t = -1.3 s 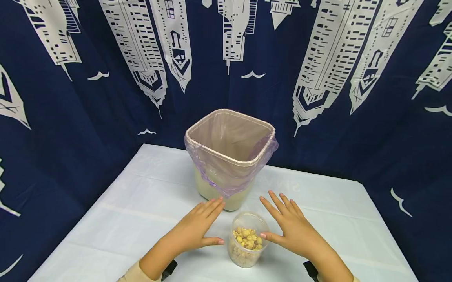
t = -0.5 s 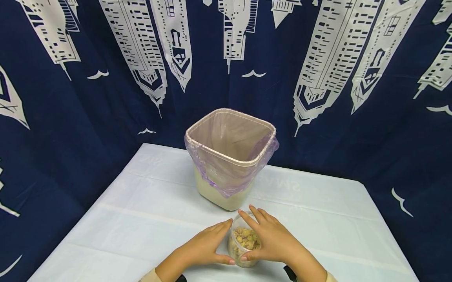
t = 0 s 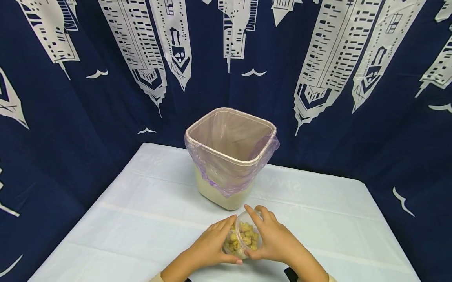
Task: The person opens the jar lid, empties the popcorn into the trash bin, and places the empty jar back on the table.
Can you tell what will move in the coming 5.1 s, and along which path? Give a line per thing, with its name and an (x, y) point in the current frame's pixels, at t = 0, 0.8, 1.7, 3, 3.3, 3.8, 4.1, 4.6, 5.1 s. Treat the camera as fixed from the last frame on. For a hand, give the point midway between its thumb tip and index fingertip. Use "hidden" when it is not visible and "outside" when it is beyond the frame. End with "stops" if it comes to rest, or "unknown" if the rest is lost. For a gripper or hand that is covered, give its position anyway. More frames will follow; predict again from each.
clear plastic jar: (240, 237) (234, 228) (235, 233) (233, 235) (234, 232) stops
yellow popcorn: (242, 238) (234, 230) (234, 234) stops
left hand: (243, 238) (246, 229) (245, 232) (244, 234) (244, 231) stops
right hand: (250, 228) (250, 226) (251, 234) (246, 243) (254, 221) (250, 223) (246, 231) (249, 232) (249, 225)

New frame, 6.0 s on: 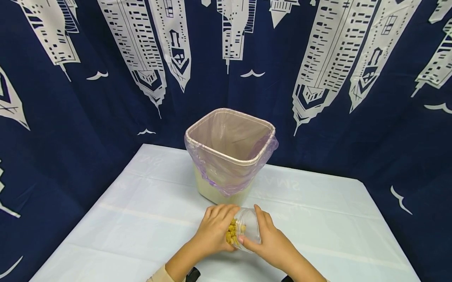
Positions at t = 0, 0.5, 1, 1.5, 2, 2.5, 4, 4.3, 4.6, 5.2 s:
clear plastic jar: (234, 230) (235, 230) (235, 230) (238, 230) hidden hidden (239, 230) (239, 230) (239, 229) (230, 211)
clear round jar lid: (249, 230) (251, 231) (253, 231) (270, 227) (290, 233) (293, 243) (298, 245) stops
yellow popcorn: (232, 233) (233, 233) (234, 233) (235, 233) hidden hidden (235, 234) (235, 233) (235, 232) (227, 216)
right hand: (252, 221) (251, 235) (252, 237) (268, 228) (291, 229) (295, 242) (284, 140) (275, 138) (269, 140) (268, 141)

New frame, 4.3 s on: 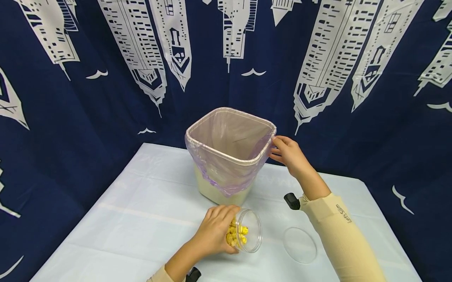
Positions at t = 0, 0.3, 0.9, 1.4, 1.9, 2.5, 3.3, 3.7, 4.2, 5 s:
clear plastic jar: (240, 230) (240, 229) (231, 211) (198, 172) (192, 130) (198, 114) (191, 102) (198, 95) (206, 100) (203, 97)
yellow popcorn: (236, 233) (236, 232) (227, 216) (196, 179) (187, 139) (196, 122) (200, 115) (214, 131) hidden hidden

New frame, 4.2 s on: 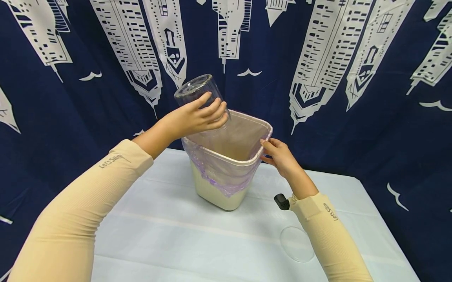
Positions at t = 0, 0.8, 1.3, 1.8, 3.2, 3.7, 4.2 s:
clear plastic jar: (202, 100) (198, 98) (205, 98) (229, 122) (243, 200) (237, 208) (237, 222)
left hand: (223, 114) (205, 101) (209, 97) (229, 120) (244, 201) (240, 209) (239, 220)

